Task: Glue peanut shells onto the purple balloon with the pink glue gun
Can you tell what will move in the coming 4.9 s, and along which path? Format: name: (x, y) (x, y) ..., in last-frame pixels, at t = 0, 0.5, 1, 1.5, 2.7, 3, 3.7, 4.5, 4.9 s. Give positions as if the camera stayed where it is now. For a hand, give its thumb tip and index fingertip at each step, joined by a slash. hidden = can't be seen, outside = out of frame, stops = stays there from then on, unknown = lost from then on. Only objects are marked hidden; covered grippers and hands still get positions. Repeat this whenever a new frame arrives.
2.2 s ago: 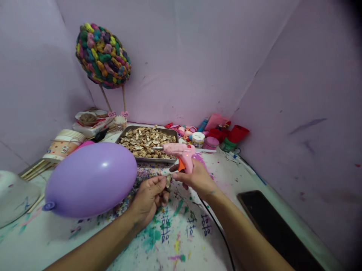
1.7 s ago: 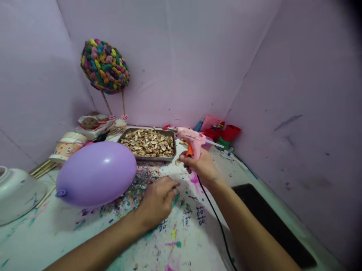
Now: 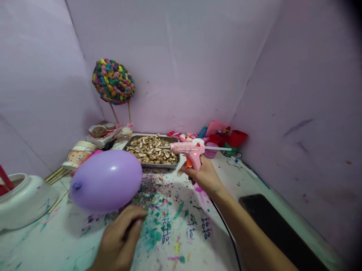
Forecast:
pink glue gun: (191, 151) (188, 154) (187, 157) (176, 165) (199, 154) (197, 155) (186, 159) (191, 167) (189, 172)
peanut shell: (179, 173) (177, 178) (175, 179) hidden (181, 172) (178, 173) (173, 182) (162, 174) (177, 196)
left hand: (145, 223)/(149, 220) (174, 178)/(177, 182) (163, 176)/(161, 173) (172, 186)/(171, 192) (163, 240)/(151, 236) unknown
right hand: (182, 168)/(187, 165) (179, 172)/(185, 168) (178, 173)/(184, 171) (178, 181)/(178, 176) (185, 167)/(191, 167) (183, 168)/(189, 168) (174, 176)/(182, 173) (185, 181)/(187, 177) (180, 186)/(186, 180)

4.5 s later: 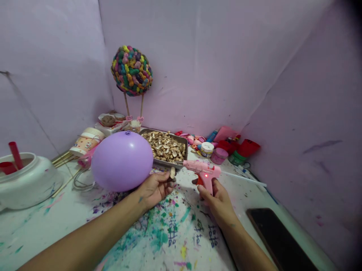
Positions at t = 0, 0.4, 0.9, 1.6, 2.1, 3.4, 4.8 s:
pink glue gun: (204, 171) (203, 175) (211, 171) (208, 186) (207, 185) (210, 185) (206, 187)
peanut shell: (173, 173) (188, 199) (180, 181) (176, 179) stops
left hand: (171, 175)/(172, 174) (189, 194)/(187, 197) (179, 187)/(178, 186) (172, 181)/(172, 179) (174, 182)/(173, 180) (175, 182)/(172, 181) (175, 178)/(174, 178)
right hand: (198, 184)/(198, 180) (192, 189)/(197, 184) (205, 184)/(201, 181) (206, 198)/(203, 200) (205, 199)/(202, 199) (207, 198)/(206, 199) (205, 201)/(204, 202)

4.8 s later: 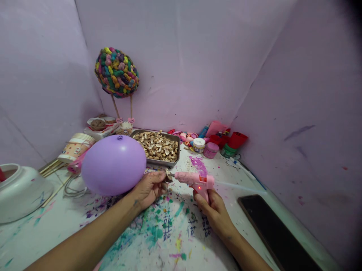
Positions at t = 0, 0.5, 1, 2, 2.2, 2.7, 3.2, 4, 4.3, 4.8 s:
pink glue gun: (197, 181) (196, 182) (196, 181) (197, 182) (196, 182) (196, 182) (198, 181) (197, 182) (197, 181) (201, 154)
left hand: (167, 176)/(166, 176) (167, 175)/(165, 172) (168, 174)/(166, 169) (167, 172)/(165, 168) (166, 172)/(165, 169) (168, 176)/(165, 172) (168, 173)/(164, 172) (168, 173)/(165, 173) (168, 173)/(165, 175) (173, 174)/(172, 176)
right hand: (196, 194)/(196, 196) (195, 194)/(192, 193) (196, 194)/(194, 195) (197, 194)/(195, 194) (195, 194)/(197, 197) (196, 195)/(197, 199) (198, 194)/(198, 196) (197, 195)/(199, 198) (197, 195)/(199, 199) (198, 159)/(198, 166)

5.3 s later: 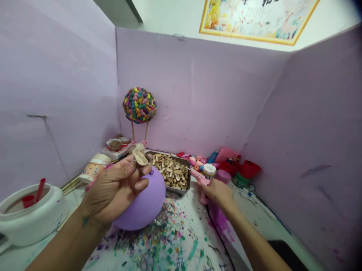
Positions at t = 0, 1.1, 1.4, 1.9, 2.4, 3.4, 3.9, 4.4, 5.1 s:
purple balloon: (141, 202) (141, 202) (130, 195) (152, 222) (174, 250) (171, 256) (173, 258) (175, 257) (177, 257)
peanut shell: (140, 157) (107, 142) (116, 153) (139, 159) (162, 227) (150, 212) (165, 224) (168, 223) (176, 223)
left hand: (140, 163)/(143, 155) (108, 146)/(106, 142) (120, 155)/(117, 153) (137, 161)/(139, 158) (162, 226)/(172, 220) (141, 211)/(149, 213) (150, 223)/(159, 231) (156, 223)/(162, 231) (156, 226)/(167, 237)

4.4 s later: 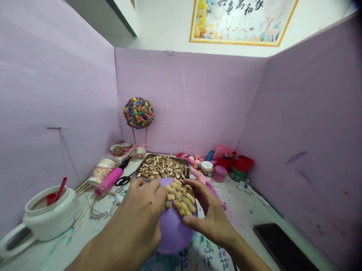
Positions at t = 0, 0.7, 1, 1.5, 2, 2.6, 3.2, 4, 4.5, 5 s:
purple balloon: (171, 217) (172, 218) (173, 213) (176, 214) (177, 215) (176, 214) (177, 216) (156, 207) (129, 199) (129, 193)
peanut shell: (168, 204) (173, 202) (176, 201) (178, 204) (179, 204) (178, 202) (174, 206) (166, 202) hidden hidden
left hand: (158, 205)/(164, 211) (159, 207)/(168, 215) (156, 199)/(167, 205) (168, 201)/(174, 211) (171, 201)/(176, 211) (166, 200)/(169, 202) (168, 206)/(171, 210) unknown

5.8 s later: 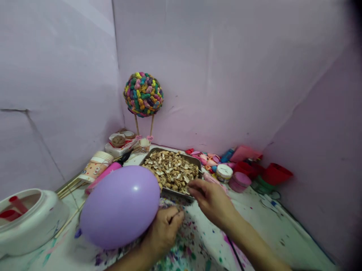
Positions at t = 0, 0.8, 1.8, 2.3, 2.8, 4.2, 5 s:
pink glue gun: (212, 179) (212, 179) (230, 183) (210, 194) (223, 198) (225, 233) (228, 231)
peanut shell: (188, 187) (199, 234) (192, 221) (195, 229) (189, 217) (188, 215) (189, 219)
left hand: (181, 213)/(172, 227) (201, 230)/(197, 241) (191, 225)/(188, 229) (194, 232)/(194, 233) (188, 221)/(187, 225) (186, 221)/(185, 223) (188, 224)/(185, 228)
right hand: (191, 189)/(186, 188) (204, 229)/(192, 227) (214, 200)/(213, 201) (197, 222)/(200, 215) (217, 222)/(214, 211) (230, 258)/(224, 263) (232, 255)/(224, 256)

